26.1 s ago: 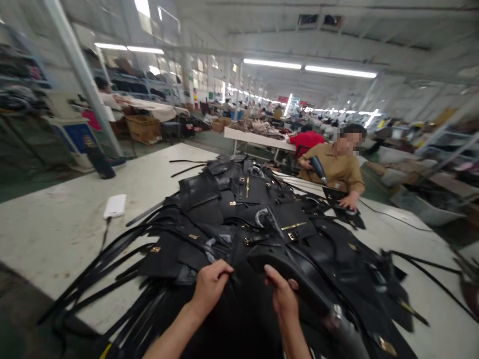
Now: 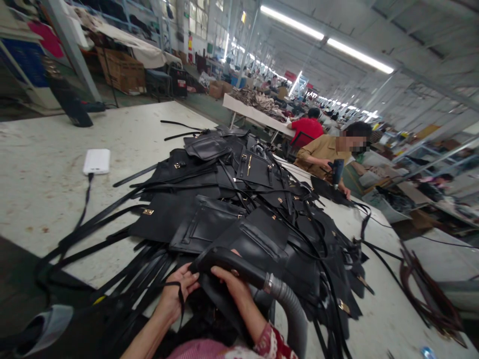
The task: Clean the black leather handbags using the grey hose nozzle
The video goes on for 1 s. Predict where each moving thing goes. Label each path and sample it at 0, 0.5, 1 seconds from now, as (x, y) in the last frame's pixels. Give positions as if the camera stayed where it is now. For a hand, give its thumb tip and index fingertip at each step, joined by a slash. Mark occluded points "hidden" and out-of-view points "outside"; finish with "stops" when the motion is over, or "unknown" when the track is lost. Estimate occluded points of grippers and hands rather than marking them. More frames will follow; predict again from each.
grey hose with black nozzle: hidden (268, 258) (274, 269)
black leather handbag: (213, 304) (228, 295) (226, 278)
left hand: (203, 275)/(199, 264) (207, 293)/(199, 284) (224, 236)/(226, 228)

